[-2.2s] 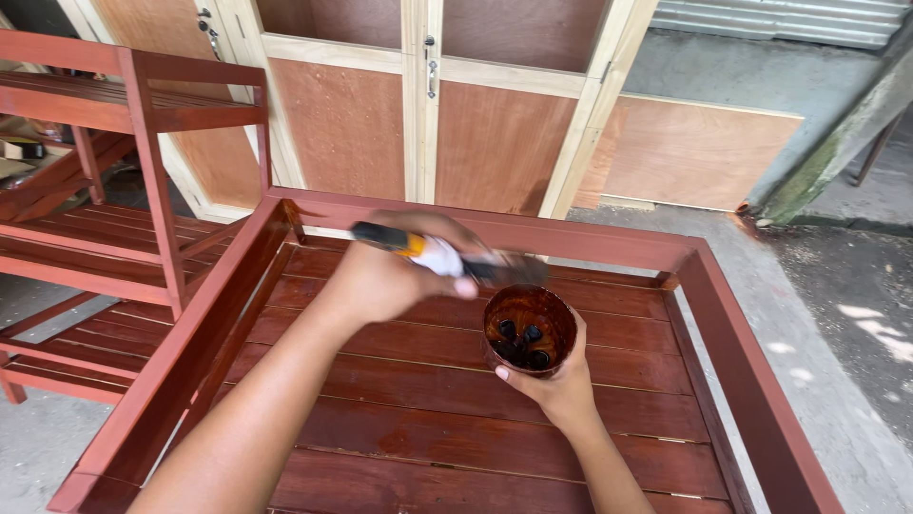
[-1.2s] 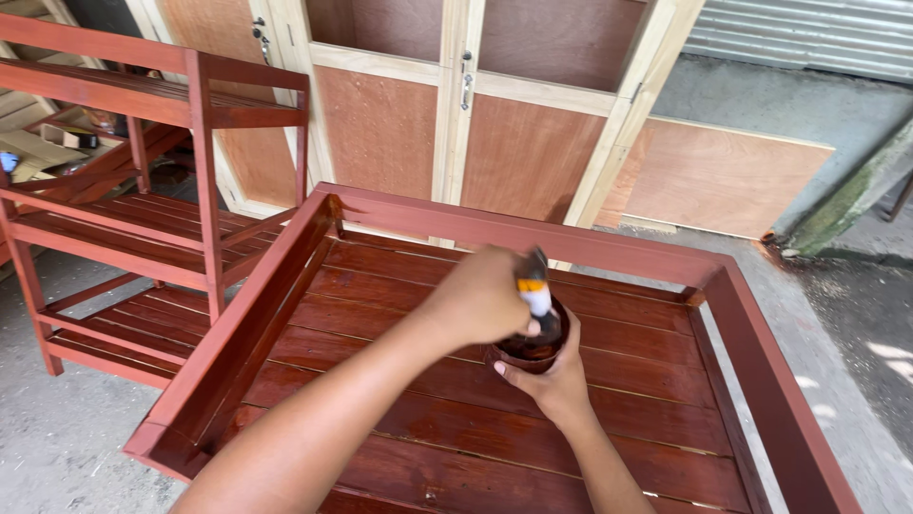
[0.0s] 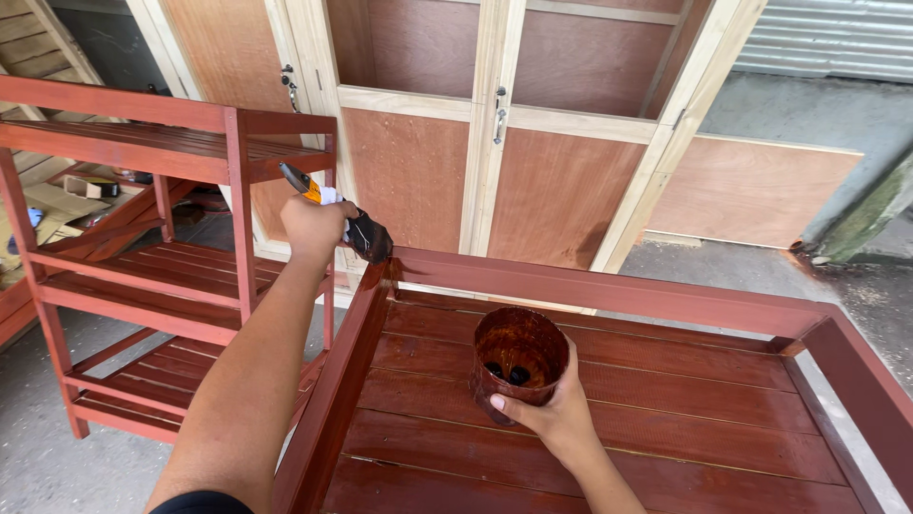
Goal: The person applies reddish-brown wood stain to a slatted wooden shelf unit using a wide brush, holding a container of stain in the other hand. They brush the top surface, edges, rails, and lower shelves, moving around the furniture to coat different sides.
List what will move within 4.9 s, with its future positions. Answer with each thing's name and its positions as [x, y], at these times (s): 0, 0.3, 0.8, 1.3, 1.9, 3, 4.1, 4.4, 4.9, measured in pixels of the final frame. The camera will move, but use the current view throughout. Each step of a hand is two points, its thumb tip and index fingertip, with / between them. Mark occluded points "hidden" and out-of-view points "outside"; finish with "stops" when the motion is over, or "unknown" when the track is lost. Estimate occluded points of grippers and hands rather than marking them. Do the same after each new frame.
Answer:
wide cloth-wrapped paintbrush: [340, 214] [348, 209] [314, 255] [247, 357] outside [394, 386] [356, 418] outside outside
reddish-brown stain container: [518, 364] [520, 369] [501, 388] [476, 456] outside [536, 402] [537, 402] [506, 445] [477, 458]
left hand: [354, 208]/[345, 209] [362, 200]/[353, 206] [325, 248]/[311, 258] [260, 351]/[249, 364] [155, 510]/outside [403, 396]/[405, 388] [365, 430]/[361, 421] outside outside
right hand: [494, 397]/[541, 331] [495, 403]/[543, 334] [485, 434]/[519, 346] outside/[481, 403] outside/[443, 460] [524, 444]/[546, 365] [527, 448]/[547, 365] [499, 499]/[510, 398] outside/[478, 406]

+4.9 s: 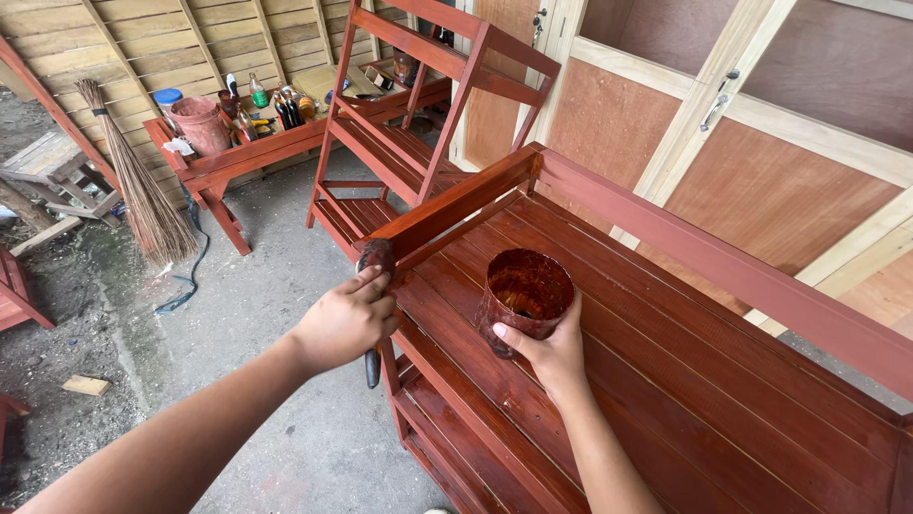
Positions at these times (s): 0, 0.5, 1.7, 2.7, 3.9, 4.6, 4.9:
wide cloth-wrapped paintbrush: [374, 311] [488, 229] [440, 305] [497, 249] [380, 329] [359, 248] [339, 209]
reddish-brown stain container: [525, 300] [564, 287] [570, 302] [589, 311] [521, 332] [486, 332] [477, 345]
left hand: [377, 324]/[385, 316] [491, 240]/[495, 236] [437, 321]/[444, 312] [499, 258]/[499, 247] [379, 345]/[386, 325] [365, 257]/[353, 236] [355, 225]/[345, 204]
right hand: [501, 327]/[546, 274] [536, 309]/[588, 267] [543, 326]/[594, 281] [563, 331]/[612, 291] [492, 362]/[543, 308] [456, 354]/[514, 304] [446, 366]/[503, 317]

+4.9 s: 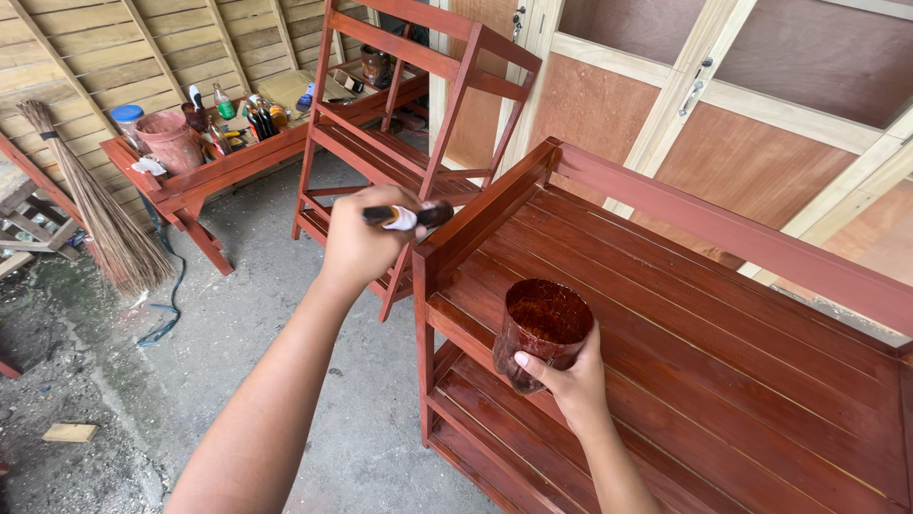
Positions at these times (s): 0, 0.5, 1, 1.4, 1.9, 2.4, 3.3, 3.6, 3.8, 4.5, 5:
wide cloth-wrapped paintbrush: [408, 217] [356, 209] [564, 253] [719, 357] [766, 385] [736, 289] [648, 249] [677, 280] [701, 285] [706, 193] outside
reddish-brown stain container: [544, 333] [537, 347] [602, 346] [705, 366] [745, 383] [729, 326] [706, 305] [729, 305] [733, 305] [799, 363] [911, 477]
left hand: [424, 232]/[414, 212] [385, 232]/[374, 207] [583, 292]/[586, 257] [704, 363]/[730, 355] [755, 384]/[769, 385] [739, 316]/[735, 293] [602, 275]/[657, 256] [623, 307]/[698, 293] [637, 342]/[715, 280] [726, 190]/[725, 179] outside
right hand: [520, 356]/[560, 304] [514, 370]/[560, 316] [569, 371]/[635, 312] [655, 386]/[728, 330] [698, 400]/[777, 352] [690, 348]/[764, 308] [664, 322]/[737, 288] [681, 326]/[760, 290] [683, 325]/[758, 288] [753, 366]/[843, 355] [848, 470]/outside

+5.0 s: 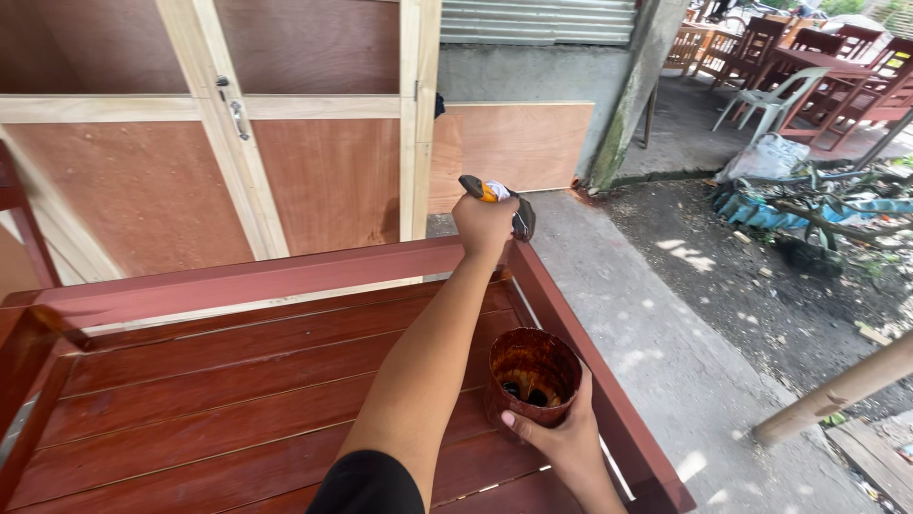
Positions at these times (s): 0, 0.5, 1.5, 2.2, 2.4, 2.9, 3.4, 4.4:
wide cloth-wrapped paintbrush: [501, 203] [445, 220] [31, 256] [64, 222] [27, 208] [172, 214] [407, 202] [546, 220]
reddish-brown stain container: [532, 381] [497, 373] [364, 385] [365, 389] [384, 387] [418, 378] [478, 376] [518, 412]
left hand: [520, 183]/[508, 190] [458, 204]/[449, 209] [38, 233]/[14, 240] [78, 225]/[53, 209] [60, 197]/[19, 187] [183, 214]/[178, 224] [401, 211]/[403, 203] [547, 231]/[550, 225]
right hand: [505, 413]/[555, 353] [471, 408]/[517, 339] [343, 429]/[383, 343] [345, 434]/[386, 346] [361, 429]/[402, 345] [398, 419]/[440, 337] [457, 413]/[497, 342] [489, 452]/[545, 378]

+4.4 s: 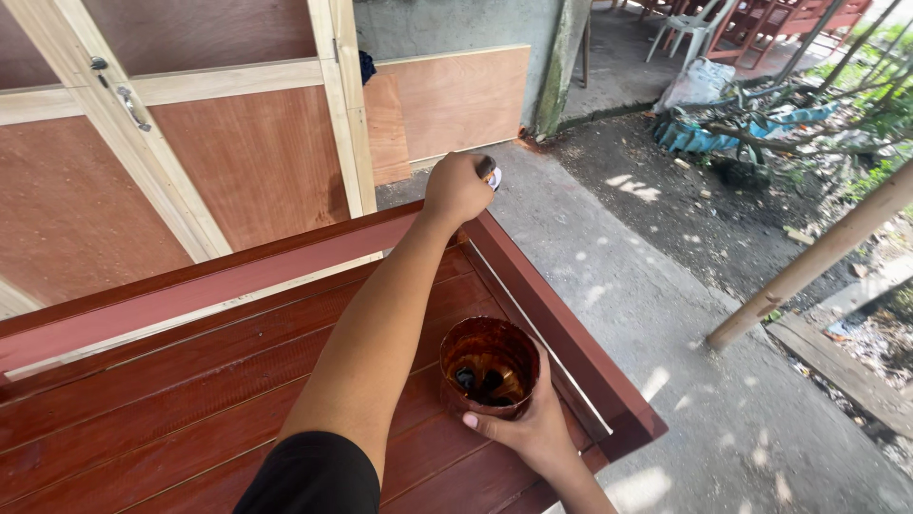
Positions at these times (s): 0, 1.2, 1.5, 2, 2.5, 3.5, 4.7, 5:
wide cloth-wrapped paintbrush: [489, 174] [620, 337] [649, 373] [612, 380] [572, 332] [469, 156] [605, 390] outside
reddish-brown stain container: [488, 371] [616, 503] outside outside outside [570, 488] outside outside
left hand: [491, 185]/[494, 179] [616, 368]/[612, 347] [642, 407]/[639, 375] [618, 401]/[618, 385] [593, 332]/[579, 328] [478, 165]/[473, 146] [634, 433]/[622, 379] outside
right hand: [465, 416]/[510, 334] outside/[630, 450] outside/[659, 477] outside/[644, 480] outside/[610, 464] outside/[596, 435] outside/[611, 475] outside/[602, 471]

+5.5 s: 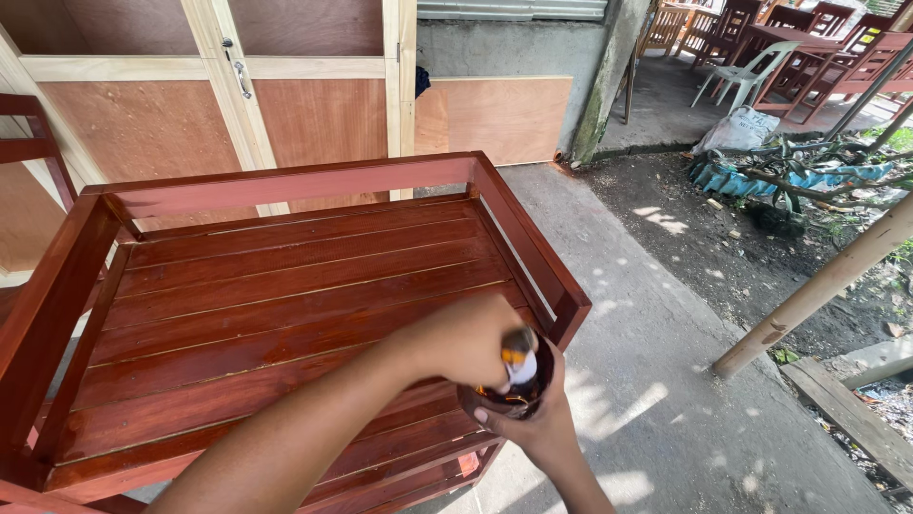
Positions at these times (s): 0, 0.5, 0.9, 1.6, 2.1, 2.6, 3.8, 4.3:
wide cloth-wrapped paintbrush: [519, 366] [404, 278] [384, 271] [417, 219] [453, 203] [457, 210] [434, 213] [307, 233]
reddish-brown stain container: [506, 385] [484, 334] [456, 298] [486, 284] [504, 299] [510, 302] [512, 300] [427, 276]
left hand: [498, 378]/[512, 365] [406, 271]/[406, 265] [373, 261]/[378, 263] [431, 226]/[422, 213] [462, 210]/[455, 200] [462, 219]/[459, 205] [433, 227]/[432, 230] [309, 248]/[307, 249]
right hand: [478, 413]/[529, 338] [452, 370]/[505, 305] [427, 328]/[478, 271] [461, 310]/[511, 268] [479, 316]/[534, 271] [484, 318]/[536, 277] [485, 325]/[533, 280] [406, 307]/[448, 249]

